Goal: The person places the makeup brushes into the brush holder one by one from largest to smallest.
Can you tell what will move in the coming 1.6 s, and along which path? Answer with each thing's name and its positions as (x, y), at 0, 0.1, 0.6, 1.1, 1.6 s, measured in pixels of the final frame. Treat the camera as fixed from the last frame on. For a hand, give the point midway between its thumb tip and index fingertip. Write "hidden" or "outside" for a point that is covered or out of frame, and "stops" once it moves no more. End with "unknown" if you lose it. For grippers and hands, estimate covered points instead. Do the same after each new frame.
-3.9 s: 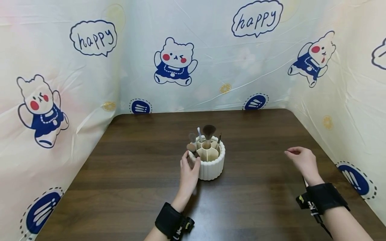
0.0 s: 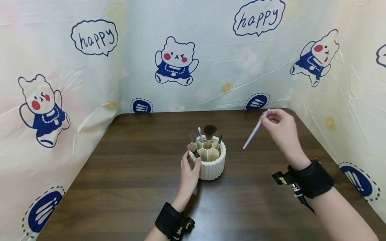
slim lavender makeup brush: (256, 130) (246, 131) (222, 143) (217, 151) hidden
right hand: (258, 116) (249, 117) (222, 133) (211, 147) unknown

